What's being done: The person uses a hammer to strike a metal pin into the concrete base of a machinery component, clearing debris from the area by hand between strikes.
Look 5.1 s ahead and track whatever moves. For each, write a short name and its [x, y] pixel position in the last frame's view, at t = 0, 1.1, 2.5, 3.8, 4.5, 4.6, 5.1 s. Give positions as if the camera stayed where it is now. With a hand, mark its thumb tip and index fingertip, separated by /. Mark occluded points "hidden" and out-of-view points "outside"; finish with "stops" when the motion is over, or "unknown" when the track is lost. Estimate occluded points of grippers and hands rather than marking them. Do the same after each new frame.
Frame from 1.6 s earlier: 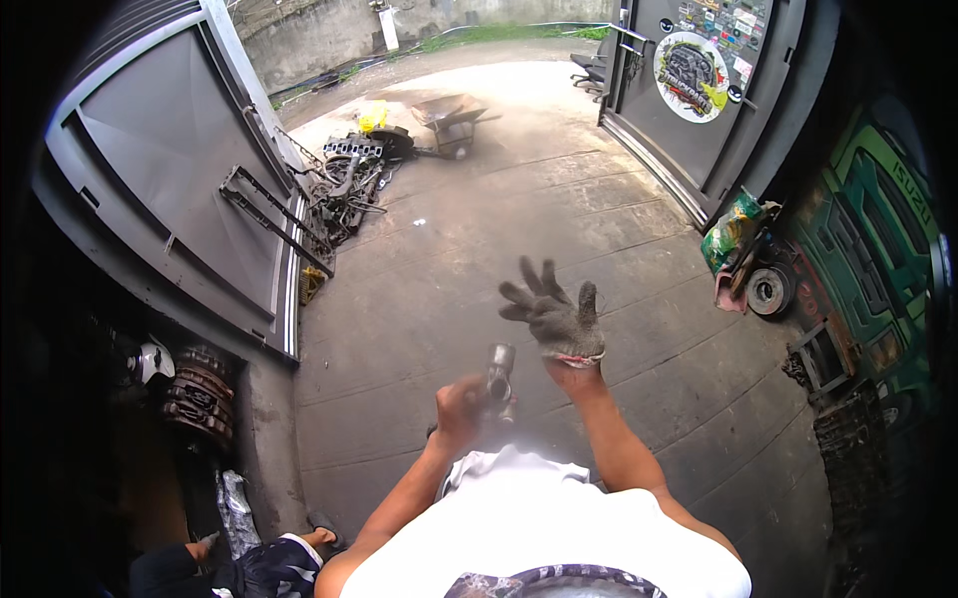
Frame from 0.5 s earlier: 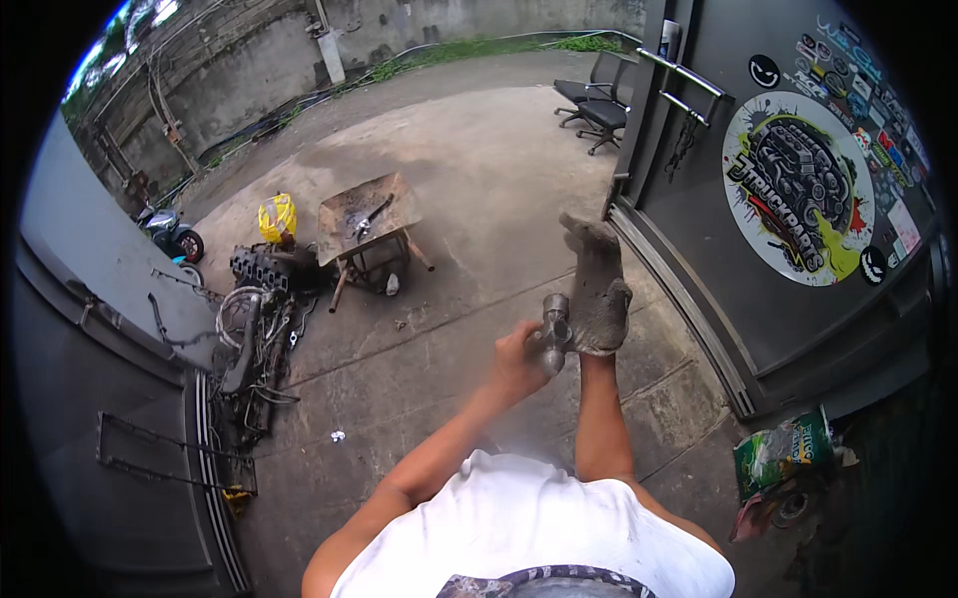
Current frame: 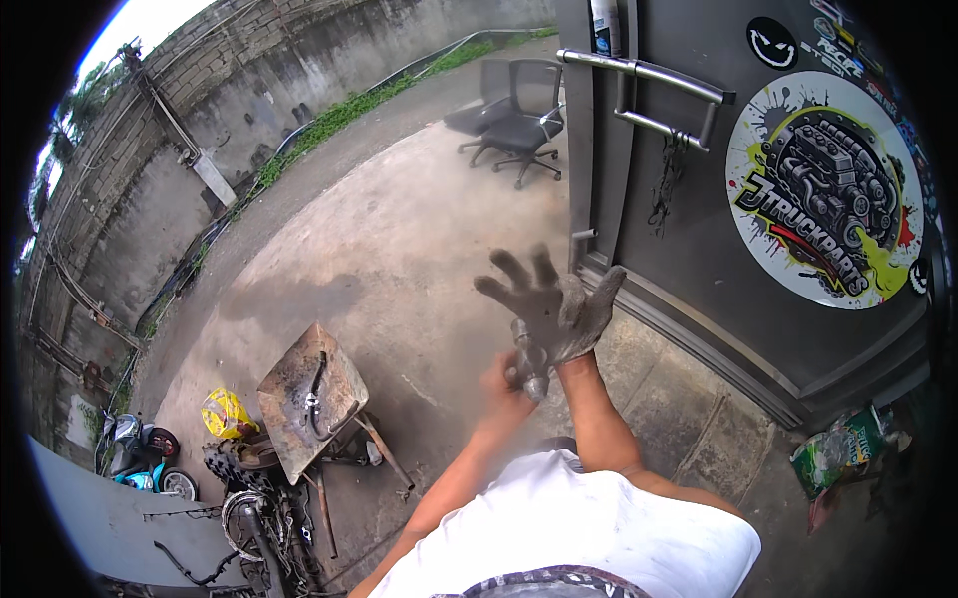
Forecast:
ball-peen hammer with teal handle: [528, 363] [518, 92] [763, 194] [851, 277] [844, 374] [842, 380] [850, 377]
long rusty metal pin: hidden [505, 92] [783, 152] [883, 332] [846, 406] stops
left hand: [542, 368]/[525, 351] [524, 97]/[518, 88] [790, 153]/[786, 153] [882, 331]/[883, 333] [845, 400]/[844, 403] stops
right hand: [631, 269]/[555, 251] [527, 53]/[530, 48] [758, 185]/[753, 189] [852, 277]/[851, 273] [846, 371]/[844, 371] [844, 378]/[842, 378] [851, 378]/[848, 378]

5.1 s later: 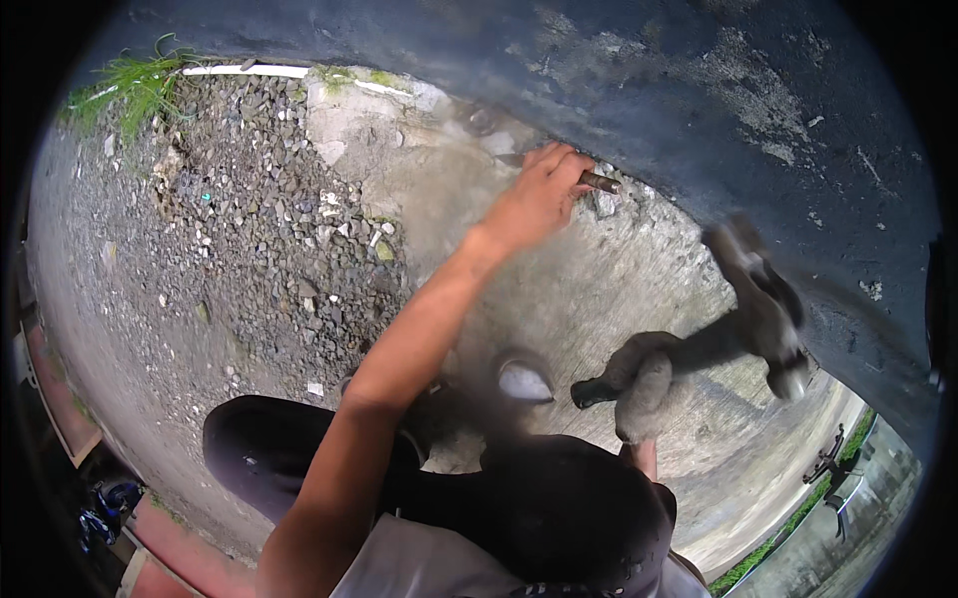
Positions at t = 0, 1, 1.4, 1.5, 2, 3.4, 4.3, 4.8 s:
ball-peen hammer with teal handle: [704, 347] [665, 298] [697, 329] [651, 301] [629, 300] [690, 311] [594, 301] [686, 328]
long rusty metal pin: [563, 172] [569, 174] [563, 176] [554, 172] [550, 176] [543, 168] [495, 169] [597, 172]
left hand: [572, 187]/[591, 176] [578, 187]/[592, 172] [585, 193]/[593, 179] [578, 189]/[586, 175] [563, 186]/[563, 170] [560, 180]/[563, 168] [523, 177]/[527, 173] [595, 173]/[609, 170]
right hand: [644, 349]/[629, 346] [639, 326]/[623, 340] [654, 337]/[637, 341] [624, 320]/[613, 330] [602, 324]/[595, 331] [654, 340]/[636, 346] [587, 314]/[571, 332] [666, 343]/[637, 347]

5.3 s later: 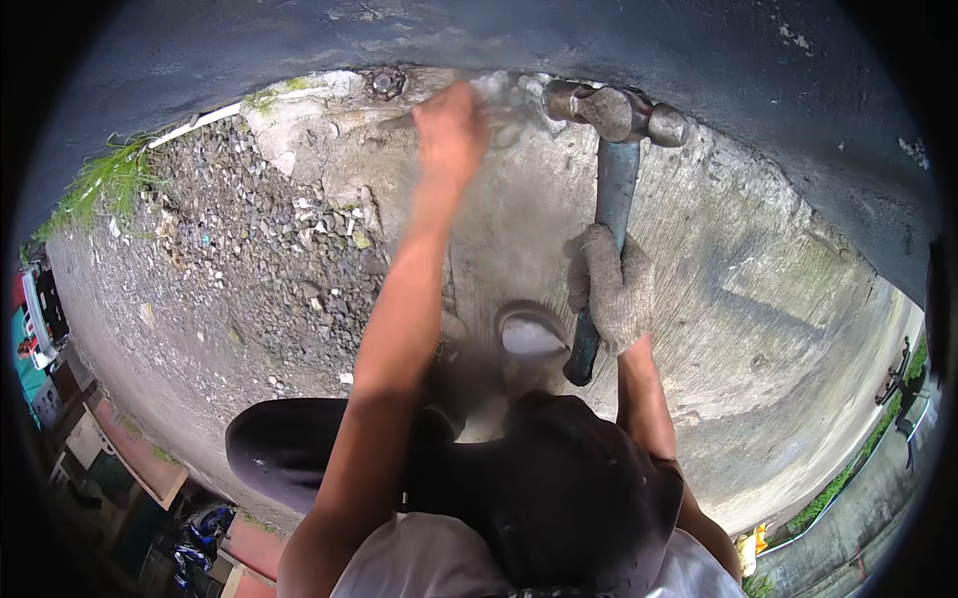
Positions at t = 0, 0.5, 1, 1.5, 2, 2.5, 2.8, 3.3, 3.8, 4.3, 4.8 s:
ball-peen hammer with teal handle: [612, 209] [626, 228] [681, 228] [775, 169] [768, 203] [811, 235] [588, 148] [594, 138] [598, 135] [593, 144] [592, 151]
long rusty metal pin: [457, 111] [500, 124] [442, 72] [448, 69] [451, 85] [437, 85] [443, 83] [447, 80] [435, 72] [449, 68] [443, 72]
left hand: [469, 108]/[470, 107] [506, 126]/[509, 120] [471, 61]/[456, 65] [477, 59]/[462, 58] [471, 81]/[458, 78] [462, 73]/[445, 75] [470, 66]/[455, 66] [476, 68]/[463, 64] [464, 60]/[449, 55] [476, 61]/[461, 56] [471, 70]/[456, 64]
right hand: [587, 232]/[573, 248] [603, 251]/[583, 272] [623, 263]/[602, 247] [694, 211]/[645, 213] [595, 238]/[599, 257] [653, 233]/[622, 254] [559, 192]/[562, 217] [576, 179]/[576, 210] [594, 183]/[606, 203] [577, 183]/[578, 200] [587, 188]/[579, 207]

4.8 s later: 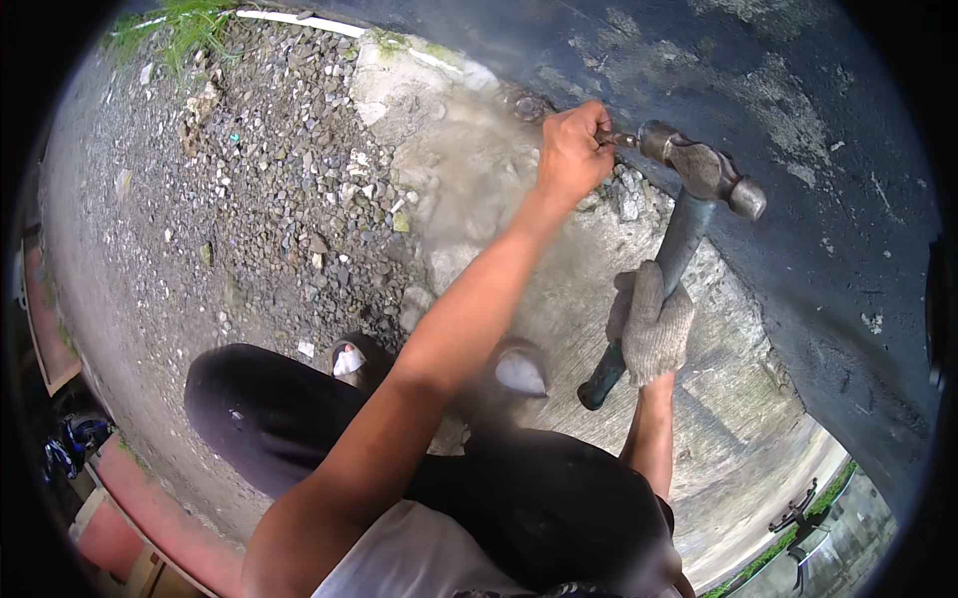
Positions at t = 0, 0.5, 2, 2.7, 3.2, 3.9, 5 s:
ball-peen hammer with teal handle: [674, 254] [681, 257] [772, 392] [665, 268] [657, 256] [676, 268] [676, 270]
long rusty metal pin: [585, 132] [583, 135] [569, 137] stops
left hand: [604, 143]/[601, 133] [603, 147]/[600, 137] [593, 146]/[590, 138] [597, 142]/[594, 133] [593, 142]/[588, 132] [585, 144]/[583, 136] [583, 153]/[583, 146]
right hand: [662, 278]/[642, 287] [649, 294]/[641, 300] [644, 315]/[641, 318] [633, 286]/[618, 296] [632, 261]/[610, 280] [656, 284]/[631, 299] [658, 285]/[633, 298]

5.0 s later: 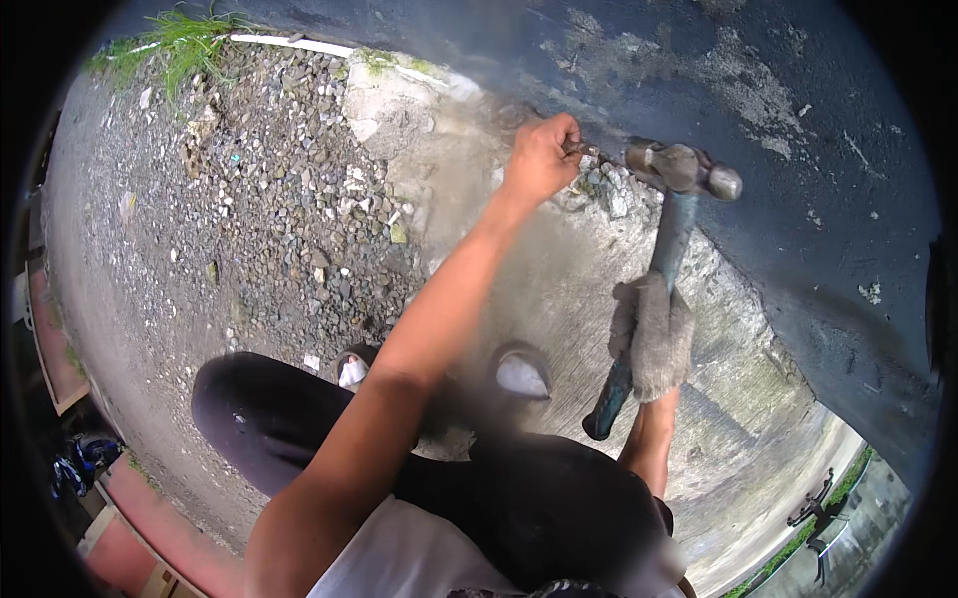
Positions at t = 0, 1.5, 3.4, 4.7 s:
ball-peen hammer with teal handle: [666, 262] [695, 280] [611, 279] [683, 304]
long rusty metal pin: [552, 141] [561, 143] [562, 203] [562, 154]
left hand: [570, 155]/[569, 149] [580, 148]/[581, 139] [577, 215]/[577, 212] [582, 165]/[585, 158]
right hand: [649, 278]/[627, 293] [642, 281]/[631, 284] [592, 277]/[584, 300] [619, 308]/[619, 309]

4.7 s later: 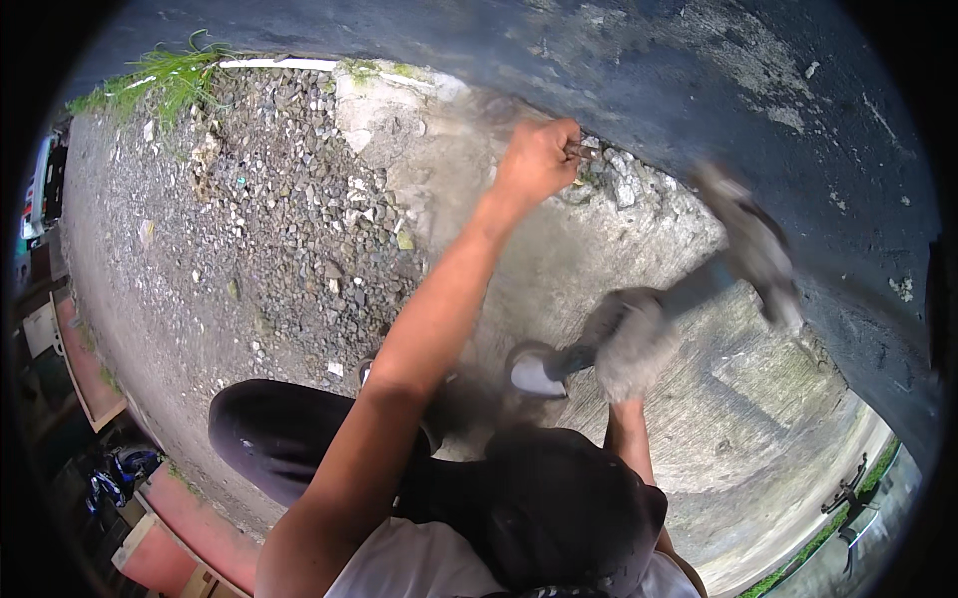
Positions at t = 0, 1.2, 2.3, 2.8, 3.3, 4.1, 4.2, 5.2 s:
ball-peen hammer with teal handle: [686, 295] [617, 258] [617, 261] [752, 414] [787, 463] [603, 257] [628, 267] [722, 371]
long rusty metal pin: [546, 144] [535, 144] [537, 142] [524, 144] [537, 143] [522, 150] stops
left hand: [569, 152]/[571, 145] [558, 150]/[560, 138] [562, 147]/[564, 137] [552, 150]/[552, 141] [564, 151]/[561, 141] [453, 179]/[439, 141] [403, 177]/[382, 147] [448, 185]/[437, 145]
right hand: [614, 305]/[618, 304] [593, 272]/[579, 290] [591, 268]/[577, 300] [694, 381]/[678, 379] [786, 408]/[733, 378] [574, 270]/[565, 291] [617, 287]/[594, 303] [626, 345]/[620, 314]

